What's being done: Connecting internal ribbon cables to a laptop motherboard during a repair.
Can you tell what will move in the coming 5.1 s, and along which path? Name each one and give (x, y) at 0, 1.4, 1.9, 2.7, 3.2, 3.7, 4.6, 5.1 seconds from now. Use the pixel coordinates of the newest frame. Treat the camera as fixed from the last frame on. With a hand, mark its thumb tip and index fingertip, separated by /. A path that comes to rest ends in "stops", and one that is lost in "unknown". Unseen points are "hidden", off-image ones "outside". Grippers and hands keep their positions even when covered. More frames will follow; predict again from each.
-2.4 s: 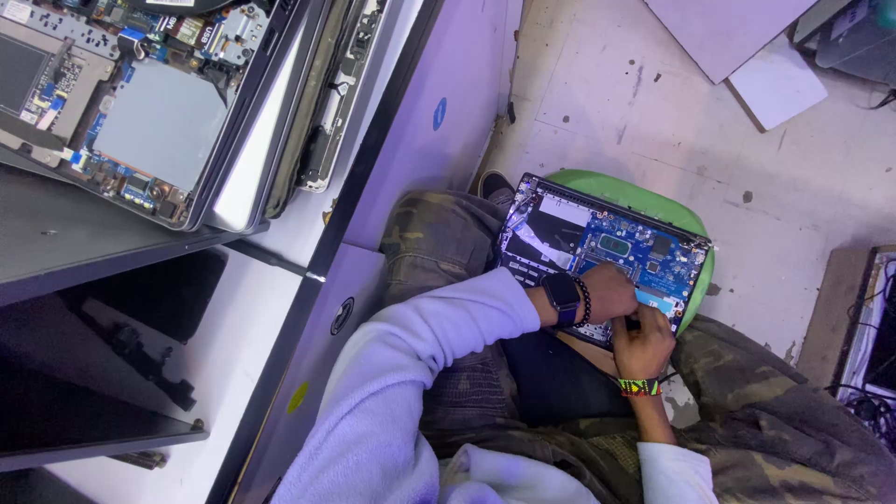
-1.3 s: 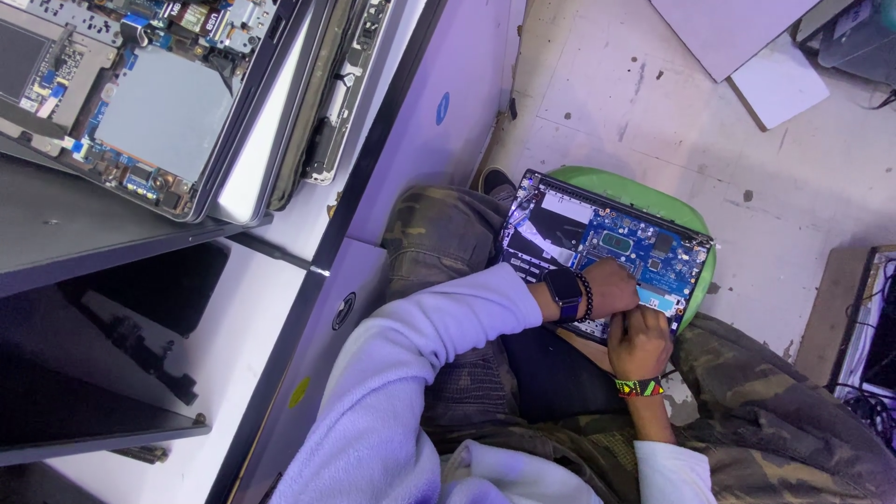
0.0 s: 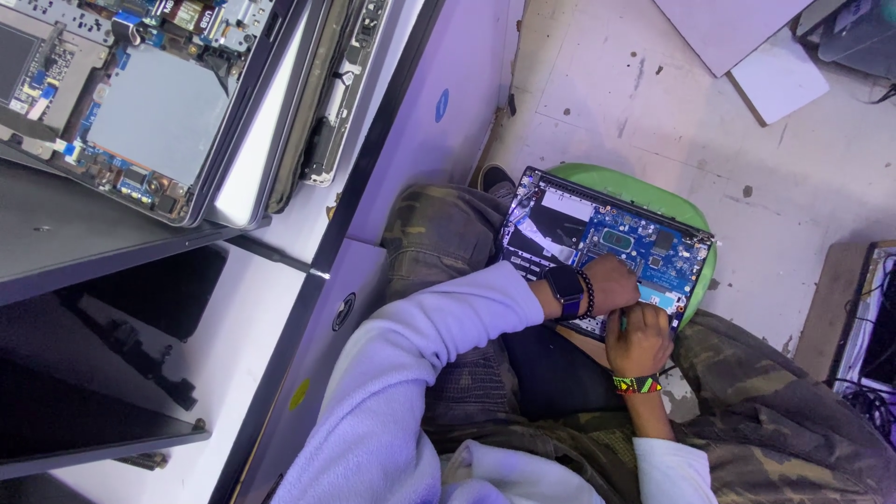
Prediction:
left hand: (621, 289)/(620, 296) (623, 302)/(623, 296) (627, 290)/(632, 286) (633, 290)/(625, 292) (629, 288)/(627, 287) (629, 288)/(628, 288) (636, 292)/(623, 297) (639, 292)/(625, 297)
right hand: (619, 313)/(627, 316) (625, 310)/(630, 311) (645, 298)/(647, 302) (643, 293)/(647, 296) stops

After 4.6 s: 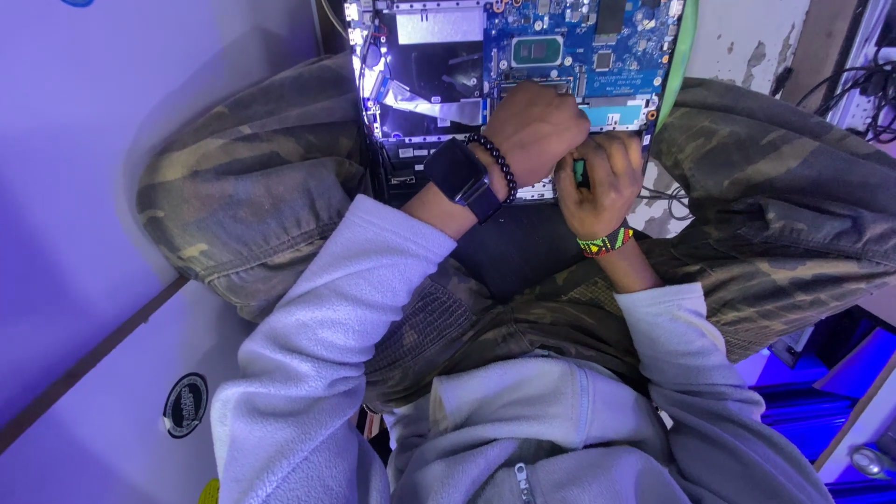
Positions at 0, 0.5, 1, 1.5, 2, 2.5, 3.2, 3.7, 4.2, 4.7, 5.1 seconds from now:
left hand: (570, 134)/(551, 152) (573, 133)/(554, 151) (569, 135)/(554, 154) (568, 142)/(556, 160) (567, 154)/(557, 150) (557, 144)/(558, 136) (585, 140)/(566, 152) (573, 130)/(589, 105) (569, 124)/(588, 101) (597, 144)/(629, 81) (583, 132)/(627, 86)
right hand: (572, 152)/(575, 148) (572, 154)/(575, 149) (575, 154)/(581, 152) (572, 154)/(586, 150) (574, 151)/(580, 149) (575, 150)/(582, 144) (596, 127)/(597, 127) (715, 88)/(734, 63) (660, 104)/(674, 87) (668, 108)/(674, 93) (660, 108)/(675, 93)

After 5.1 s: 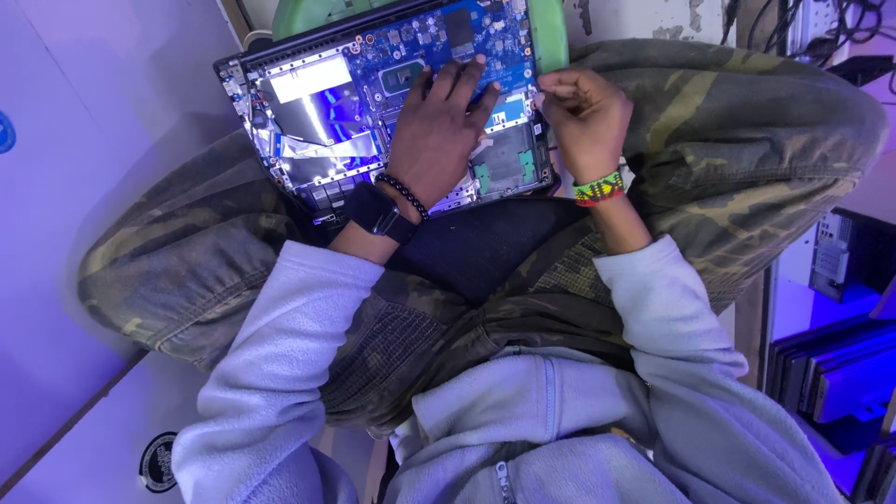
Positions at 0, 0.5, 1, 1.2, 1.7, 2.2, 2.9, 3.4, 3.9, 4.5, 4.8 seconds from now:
left hand: (473, 135)/(495, 85) (473, 133)/(490, 93) (466, 142)/(489, 95) (474, 143)/(488, 96) (481, 144)/(491, 98) (475, 133)/(490, 98) (479, 135)/(493, 98) (478, 135)/(492, 97) (485, 141)/(492, 98) (476, 133)/(494, 97) (473, 123)/(486, 102)
right hand: (537, 95)/(542, 80) (526, 86)/(538, 78) (527, 86)/(539, 78) (527, 87)/(538, 79) (531, 85)/(539, 78) (533, 87)/(540, 79) (536, 87)/(542, 79) (532, 85)/(540, 78) (530, 85)/(540, 79) (536, 41)/(551, 5) (530, 26)/outside

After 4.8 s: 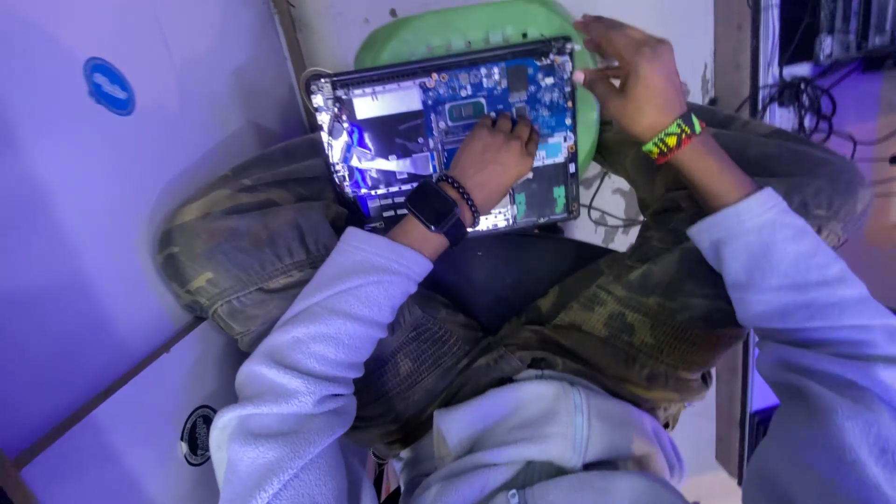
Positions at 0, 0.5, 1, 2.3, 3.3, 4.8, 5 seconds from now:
open laptop with blue motherboard: (448, 143) (455, 128) (458, 117) (451, 120) (453, 115) (450, 118) (449, 122)
left hand: (515, 150)/(527, 135) (501, 158)/(542, 123) (536, 107)/(559, 83) (529, 87)/(540, 70) (543, 70)/(543, 66) (536, 77)/(537, 61) (528, 83)/(534, 68)
right hand: (577, 72)/(578, 23) (577, 47)/(571, 45) (570, 43)/(564, 35) (547, 58)/(550, 53) (550, 48)/(552, 52) (550, 53)/(553, 56) (551, 58)/(555, 60)

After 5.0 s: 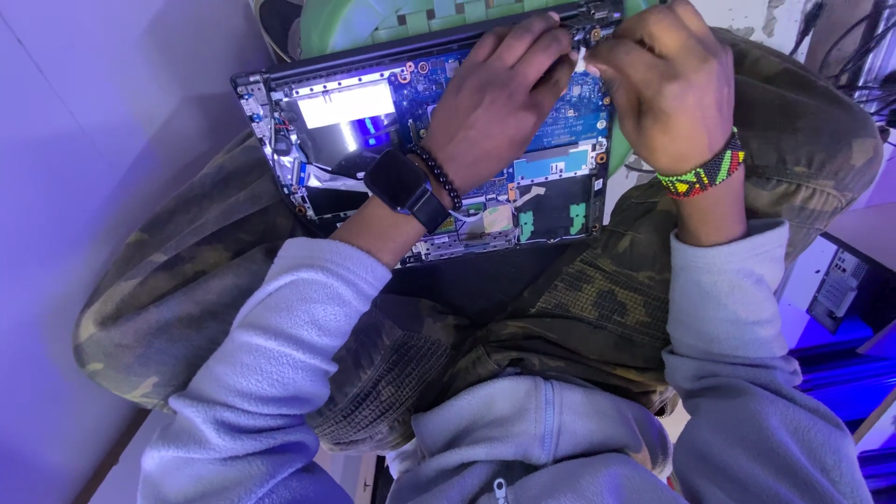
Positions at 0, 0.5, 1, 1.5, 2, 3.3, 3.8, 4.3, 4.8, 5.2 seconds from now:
open laptop with blue motherboard: (434, 140) (435, 144) (422, 163) (431, 157) (424, 178) (433, 201) (460, 132) (456, 146) stops
wide silver ribbon cable: (335, 179) (335, 179) (335, 179) (335, 179) (335, 179) (335, 179) (401, 148) hidden hidden hidden
left hand: (552, 82)/(565, 59) (555, 90)/(572, 60) (556, 69)/(561, 48) (486, 151)/(484, 116) (345, 129)/(260, 75) (250, 96)/(210, 15) (380, 94)/(384, 80) (418, 111)/(424, 103) (420, 117)/(428, 102) (427, 109)/(432, 89)
right hand: (592, 51)/(598, 49) (581, 61)/(594, 56) (580, 68)/(577, 53) (554, 82)/(574, 48) (562, 116)/(598, 67) (598, 67)/(599, 64) (420, 190)/(416, 182) (441, 227)/(436, 209) (441, 224)/(435, 200) (435, 216)/(432, 197)

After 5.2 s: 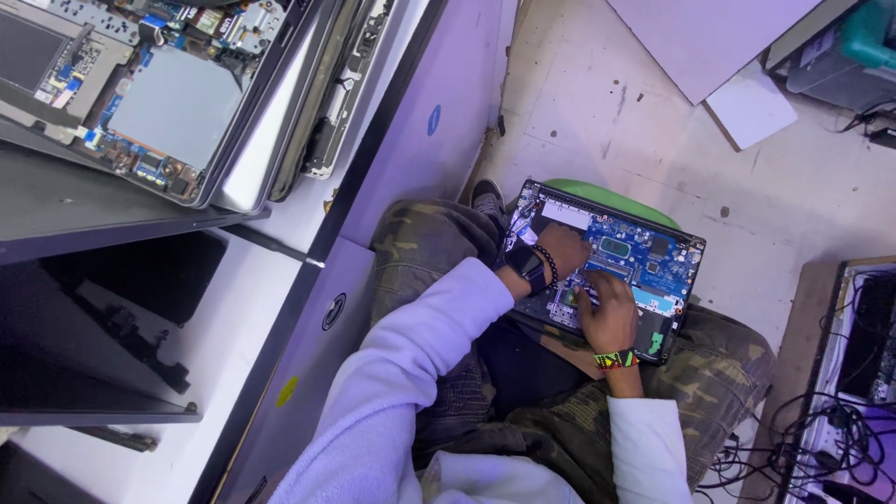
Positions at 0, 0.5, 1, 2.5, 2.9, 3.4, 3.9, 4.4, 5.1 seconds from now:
left hand: (577, 254)/(581, 249) (571, 261)/(580, 245) (579, 256)/(586, 254) (579, 261)/(585, 256) (581, 257)/(588, 254) (572, 260)/(583, 266) (594, 284)/(593, 287) (583, 273)/(586, 278) (596, 287)/(605, 285)
right hand: (580, 288)/(585, 276) (590, 284)/(590, 282) (602, 281)/(604, 277) (594, 284)/(595, 281) (615, 282)/(623, 275) (646, 272)/(647, 266) (602, 312)/(608, 307) stops

